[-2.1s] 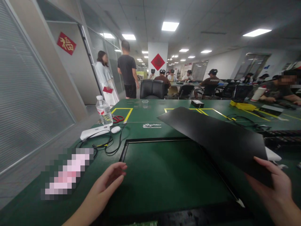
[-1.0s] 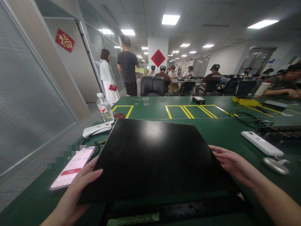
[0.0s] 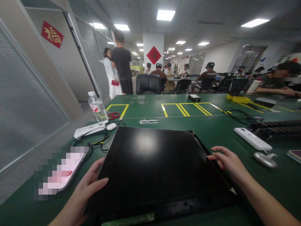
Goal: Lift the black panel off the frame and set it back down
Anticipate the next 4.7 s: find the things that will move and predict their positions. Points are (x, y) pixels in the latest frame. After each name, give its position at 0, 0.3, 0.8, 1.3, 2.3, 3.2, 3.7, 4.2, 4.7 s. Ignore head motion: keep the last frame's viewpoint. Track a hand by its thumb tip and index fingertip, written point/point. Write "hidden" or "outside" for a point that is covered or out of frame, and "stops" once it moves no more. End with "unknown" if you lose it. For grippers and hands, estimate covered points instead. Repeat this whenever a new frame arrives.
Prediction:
black flat panel: (156, 163) (157, 163) (158, 164) (158, 164) (160, 164) (160, 164) (161, 164) (161, 164) (162, 166)
left hand: (112, 173)/(111, 156) (113, 174)/(112, 157) (114, 175)/(113, 157) (115, 174)/(114, 157) (120, 174)/(117, 158) (122, 176)/(119, 159) (120, 173)/(118, 157) (113, 169)/(116, 156) (118, 174)/(120, 164)
right hand: (211, 152)/(212, 150) (212, 152)/(212, 150) (212, 152)/(213, 150) (213, 151)/(215, 151) (213, 153)/(214, 154) (211, 156)/(211, 157) stops

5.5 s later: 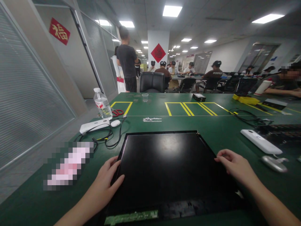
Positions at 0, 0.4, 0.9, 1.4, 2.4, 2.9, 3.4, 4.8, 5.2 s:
left hand: (122, 172)/(124, 162) (122, 173)/(123, 162) (117, 198)/(131, 177) (109, 206)/(134, 194) (109, 206)/(135, 194) (114, 205)/(134, 191) (117, 169)/(111, 173) unknown

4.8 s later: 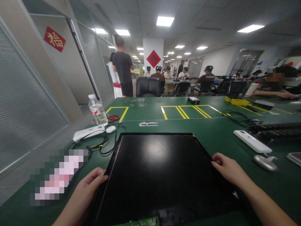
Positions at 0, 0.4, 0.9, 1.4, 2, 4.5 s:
black flat panel: (160, 168) (160, 168) (161, 168) (160, 167) (160, 167) (235, 140)
right hand: (213, 162)/(213, 162) (213, 162)/(212, 162) (212, 161)/(212, 162) (212, 162)/(212, 162) (212, 161)/(212, 162) (256, 154)/(274, 160)

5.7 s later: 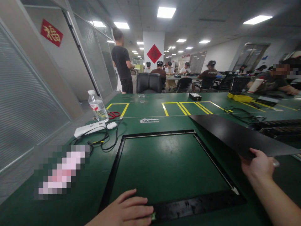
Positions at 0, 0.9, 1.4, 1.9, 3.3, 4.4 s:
black flat panel: (234, 133) (221, 130) (174, 159) (151, 162) stops
left hand: outside/(156, 225) (120, 180)/(126, 169) (105, 163)/(115, 158) (94, 165)/(96, 147) (100, 167)/(101, 156) (106, 167)/(107, 152)
right hand: (248, 150)/(265, 150) (245, 147)/(253, 146) (239, 156)/(230, 144) (214, 163)/(203, 153) (213, 154)/(209, 149) (210, 153)/(209, 151)

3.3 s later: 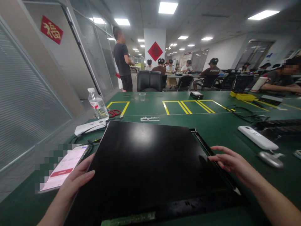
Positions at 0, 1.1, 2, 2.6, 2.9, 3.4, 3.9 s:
black flat panel: (150, 161) (152, 161) (159, 162) (159, 162) stops
left hand: (98, 166)/(100, 154) (104, 166)/(105, 151) (114, 168)/(113, 155) (114, 168)/(114, 154) (115, 169)/(114, 153) (117, 171)/(116, 154) (117, 171)/(117, 155)
right hand: (215, 153)/(211, 149) (212, 153)/(211, 150) (216, 152)/(215, 150) (216, 152)/(216, 150) stops

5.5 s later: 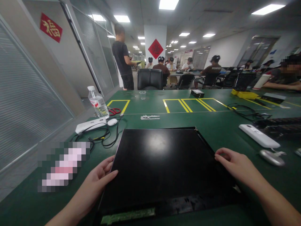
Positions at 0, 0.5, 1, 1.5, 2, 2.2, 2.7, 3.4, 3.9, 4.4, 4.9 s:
left hand: (121, 170)/(120, 153) (120, 167)/(119, 150) (116, 164)/(116, 150) (119, 167)/(117, 152) (115, 166)/(118, 153) (115, 168)/(118, 155) (119, 170)/(121, 158) (118, 169)/(121, 158) (117, 171)/(122, 162) (119, 176)/(122, 165) (119, 176)/(122, 165)

